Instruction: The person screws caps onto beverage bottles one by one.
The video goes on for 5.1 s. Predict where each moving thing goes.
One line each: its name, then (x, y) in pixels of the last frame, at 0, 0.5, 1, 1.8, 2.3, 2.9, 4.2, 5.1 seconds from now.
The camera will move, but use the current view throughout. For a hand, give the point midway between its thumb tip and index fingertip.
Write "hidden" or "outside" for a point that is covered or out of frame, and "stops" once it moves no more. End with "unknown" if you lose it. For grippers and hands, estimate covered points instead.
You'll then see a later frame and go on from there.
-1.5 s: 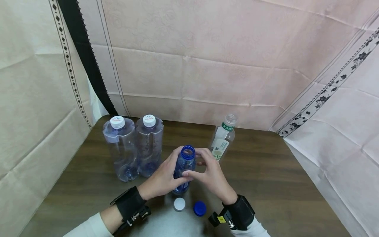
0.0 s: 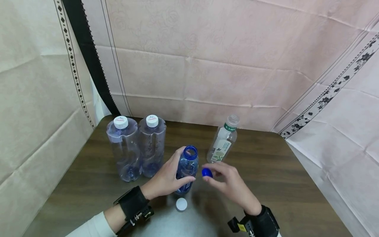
blue bottle cap: (207, 173) (196, 149) (190, 152) stops
right hand: (201, 174) (191, 149) (187, 153) (186, 149) (188, 151) (188, 151) (185, 149) (189, 148)

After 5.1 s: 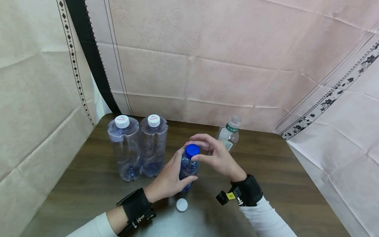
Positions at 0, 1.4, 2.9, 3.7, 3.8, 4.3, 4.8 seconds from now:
small blue bottle: (188, 170) (188, 169) (173, 148) (176, 147) stops
blue bottle cap: (192, 151) (192, 151) (177, 127) stops
clear bottle with green label: (227, 138) (227, 138) (227, 138) (227, 138) (227, 138) (226, 143) (220, 153)
left hand: (190, 161) (189, 163) (169, 196) (174, 194) (175, 193) (174, 194) (179, 183)
right hand: (190, 148) (188, 158) (174, 136) (229, 129) (235, 128) (227, 136) (221, 146)

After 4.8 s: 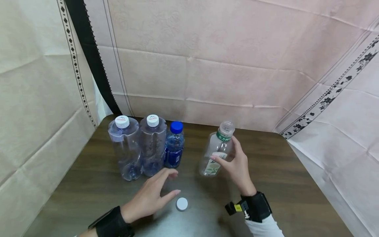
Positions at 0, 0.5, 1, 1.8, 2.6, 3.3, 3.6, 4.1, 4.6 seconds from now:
clear bottle with green label: (216, 151) (188, 177) (179, 178) (172, 177) (178, 185) stops
white bottle cap: (182, 203) (182, 203) (182, 203) (184, 202) (201, 162) (182, 162) stops
left hand: (178, 182) (184, 172) (179, 174) (171, 172) (178, 181) stops
right hand: (220, 145) (189, 171) (201, 164) (179, 203) (197, 162) (180, 163) (178, 165) (175, 161) (176, 161)

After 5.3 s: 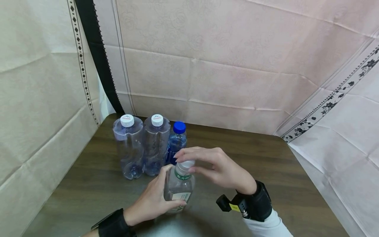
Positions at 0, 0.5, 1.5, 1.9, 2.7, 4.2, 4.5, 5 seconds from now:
right hand: (183, 165) (181, 164) (188, 160) (184, 164) (170, 157) (183, 161) stops

